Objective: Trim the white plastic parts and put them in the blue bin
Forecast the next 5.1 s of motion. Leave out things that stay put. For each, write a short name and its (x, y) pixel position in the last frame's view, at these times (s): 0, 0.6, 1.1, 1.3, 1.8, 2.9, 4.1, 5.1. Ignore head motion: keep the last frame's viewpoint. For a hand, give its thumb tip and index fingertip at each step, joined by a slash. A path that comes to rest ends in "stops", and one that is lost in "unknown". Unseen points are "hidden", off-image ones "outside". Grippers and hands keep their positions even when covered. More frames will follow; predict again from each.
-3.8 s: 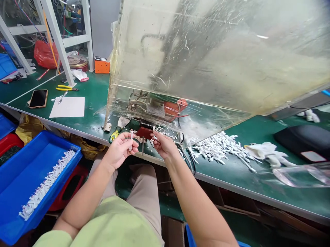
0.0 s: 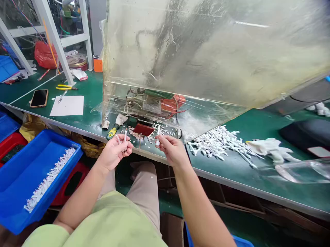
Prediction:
white plastic part: (158, 137) (147, 129) (147, 128) (148, 127) (148, 127) (150, 144) hidden hidden
white plastic part: hidden hidden hidden hidden hidden (159, 149) (146, 133) hidden
bunch of white plastic parts: hidden hidden hidden (106, 134) (124, 130) (142, 144) (122, 132) (115, 133)
left hand: (130, 143)/(127, 140) (123, 143)/(122, 140) (124, 143)/(122, 139) (117, 136)/(115, 137) (135, 129)/(135, 130) (161, 153)/(161, 149) (136, 128)/(136, 131) (128, 131)/(128, 133)
right hand: (158, 136)/(157, 139) (146, 126)/(147, 129) (148, 127)/(146, 132) (175, 138)/(176, 141) (192, 148)/(198, 152) (158, 149)/(153, 148) (145, 133)/(144, 139) unknown

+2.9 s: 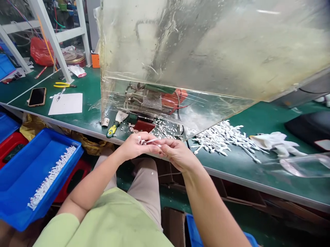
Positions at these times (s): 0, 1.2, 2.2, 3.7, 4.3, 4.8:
white plastic part: (160, 146) (146, 130) hidden (124, 125) (120, 126) hidden
bunch of white plastic parts: (142, 141) (122, 130) (114, 131) (117, 130) (114, 130) (104, 126)
left hand: (162, 150)/(161, 146) (135, 126)/(135, 128) (127, 128)/(127, 131) (130, 129)/(129, 128) (126, 130)/(125, 129) (117, 124)/(115, 126)
right hand: (158, 147)/(154, 145) (145, 130)/(144, 136) unknown

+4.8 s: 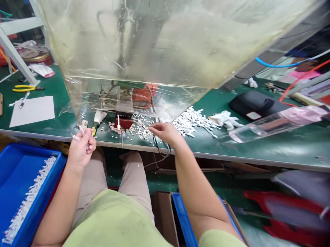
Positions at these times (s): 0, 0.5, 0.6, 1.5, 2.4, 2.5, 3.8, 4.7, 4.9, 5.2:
white plastic part: (119, 122) (119, 122) (119, 122) (105, 128) (102, 127) (95, 126) hidden hidden hidden hidden
white plastic part: hidden hidden hidden (130, 127) (127, 125) (127, 123) (116, 127) (109, 128) (109, 128) hidden
white plastic part: hidden hidden hidden hidden hidden hidden (145, 135) (129, 127) (130, 126) (130, 123)
bunch of white plastic parts: (79, 134) (100, 129) (105, 128) (96, 136) (93, 133) (86, 131) (106, 132) (98, 134) (98, 135) (92, 133)
left hand: (92, 130)/(92, 132) (110, 126)/(111, 128) (114, 125)/(115, 130) (110, 133)/(109, 135) (107, 132)/(106, 131) (101, 131)/(98, 127) (122, 132)/(120, 132) (113, 133)/(111, 134) (114, 133)/(112, 135) (109, 131)/(106, 133)
right hand: (147, 129)/(149, 131) (173, 138)/(173, 138) (175, 137)/(175, 137) (127, 124)/(129, 128) (129, 122)/(129, 127) (144, 127)/(145, 129) (146, 134)/(144, 138) (127, 124)/(129, 127) (127, 123)/(128, 128) (146, 126)/(147, 131)

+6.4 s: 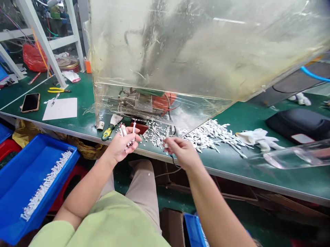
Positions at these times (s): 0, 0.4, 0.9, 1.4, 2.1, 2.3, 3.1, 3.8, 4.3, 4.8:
white plastic part: (134, 128) (117, 129) (116, 130) hidden hidden hidden hidden hidden hidden hidden
white plastic part: (167, 139) (138, 129) (138, 127) (138, 127) (138, 126) (137, 125) (119, 127) (117, 128) hidden hidden
white plastic part: hidden hidden hidden hidden hidden hidden (136, 128) (135, 126) (136, 119) (136, 119)
bunch of white plastic parts: (124, 131) (109, 134) (108, 134) (110, 133) (123, 126) (131, 125) (110, 132) (109, 133) (107, 131) (117, 118)
left hand: (140, 134)/(138, 133) (124, 133)/(122, 135) (122, 132)/(121, 135) (123, 133)/(120, 136) (132, 127)/(132, 130) (138, 126)/(138, 131) (125, 132)/(123, 133) (123, 132)/(122, 133) (122, 131)/(117, 134) (132, 119)/(129, 120)
right hand: (166, 138)/(164, 142) (136, 127)/(136, 133) (136, 125)/(137, 129) (138, 125)/(137, 132) (194, 144)/(199, 151) unknown

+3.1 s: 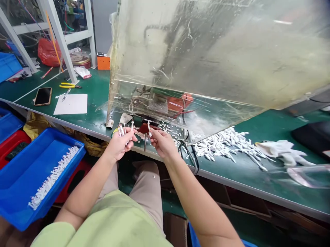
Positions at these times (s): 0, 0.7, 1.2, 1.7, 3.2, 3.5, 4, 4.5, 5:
white plastic part: (149, 128) (147, 126) (149, 119) (149, 119) (133, 126) (134, 126) (127, 122) hidden hidden
bunch of white plastic parts: (122, 130) (121, 131) (119, 129) (130, 116) (122, 129) (122, 130) (117, 126) (138, 126) (150, 122)
left hand: (138, 131)/(135, 133) (136, 132)/(134, 132) (135, 130)/(129, 133) (145, 118)/(141, 119) (136, 133)/(134, 133) (136, 133)/(135, 133) (133, 130)/(129, 128) (154, 128)/(148, 131) (163, 130)/(159, 133)
right hand: (148, 128)/(152, 135) (145, 125)/(149, 129) (154, 127)/(154, 133) unknown

